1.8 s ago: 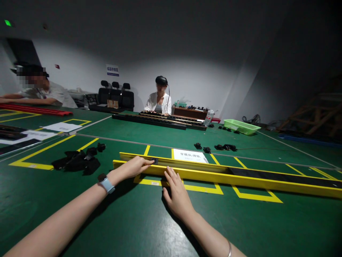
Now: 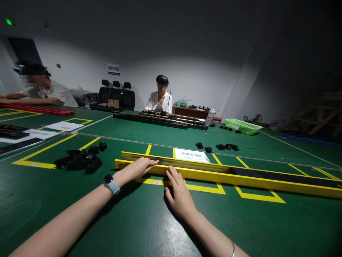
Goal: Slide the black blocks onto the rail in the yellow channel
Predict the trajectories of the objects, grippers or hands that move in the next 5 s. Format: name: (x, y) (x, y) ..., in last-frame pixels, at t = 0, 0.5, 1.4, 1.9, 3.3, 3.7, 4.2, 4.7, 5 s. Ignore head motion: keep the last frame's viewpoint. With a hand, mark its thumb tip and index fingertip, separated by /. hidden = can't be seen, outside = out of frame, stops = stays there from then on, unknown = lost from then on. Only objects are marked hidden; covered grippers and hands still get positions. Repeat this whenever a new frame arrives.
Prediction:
small black slider block: (159, 161) (161, 161) (169, 163) (169, 162) hidden (169, 162) (170, 163) (175, 164) (179, 163)
left hand: (156, 166)/(162, 162) (159, 167)/(163, 162) (168, 164)/(171, 163) (172, 162)/(164, 166) (173, 162)/(164, 167) (169, 161)/(162, 167) (174, 161)/(163, 167) (178, 162)/(167, 167) (179, 162)/(171, 167)
right hand: (170, 188)/(166, 171) (170, 188)/(166, 171) (170, 189)/(166, 172) (170, 189)/(167, 172) (170, 186)/(166, 175) (168, 192)/(167, 197) stops

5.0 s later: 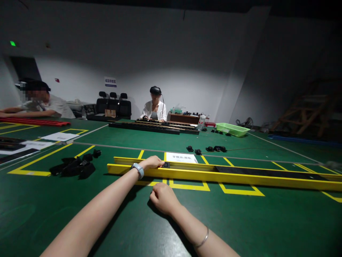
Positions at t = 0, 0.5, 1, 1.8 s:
small black slider block: (166, 164) (173, 165) (180, 166) (187, 166)
left hand: (166, 163)/(159, 168) (172, 164)/(166, 169) (179, 164)/(173, 170) (184, 165)/(180, 170)

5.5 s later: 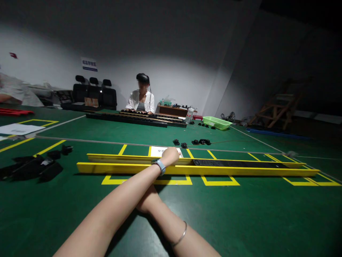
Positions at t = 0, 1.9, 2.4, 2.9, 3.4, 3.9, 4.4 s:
small black slider block: hidden hidden hidden hidden (77, 145) (82, 153) (77, 157)
right hand: (127, 192)/(129, 183) (133, 190)/(133, 198) stops

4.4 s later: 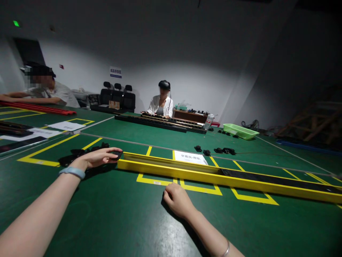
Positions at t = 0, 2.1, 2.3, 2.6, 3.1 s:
small black slider block: (120, 154) hidden (123, 156) (125, 156) (128, 156)

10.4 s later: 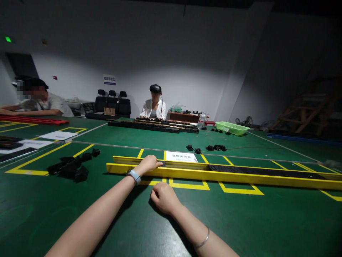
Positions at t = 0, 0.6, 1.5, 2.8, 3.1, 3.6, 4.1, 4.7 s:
small black slider block: (162, 163) (162, 163) (163, 164) (165, 164) (165, 164) (170, 163) (173, 164) hidden
left hand: (163, 163)/(157, 166) (160, 169)/(156, 170) (155, 172)/(153, 169) stops
right hand: (154, 191)/(154, 197) (153, 191)/(154, 197) (160, 163)/(171, 160) (161, 162)/(170, 161) (163, 163)/(170, 162) (169, 163)/(171, 161) (174, 164)/(171, 161) (181, 168)/(173, 162)

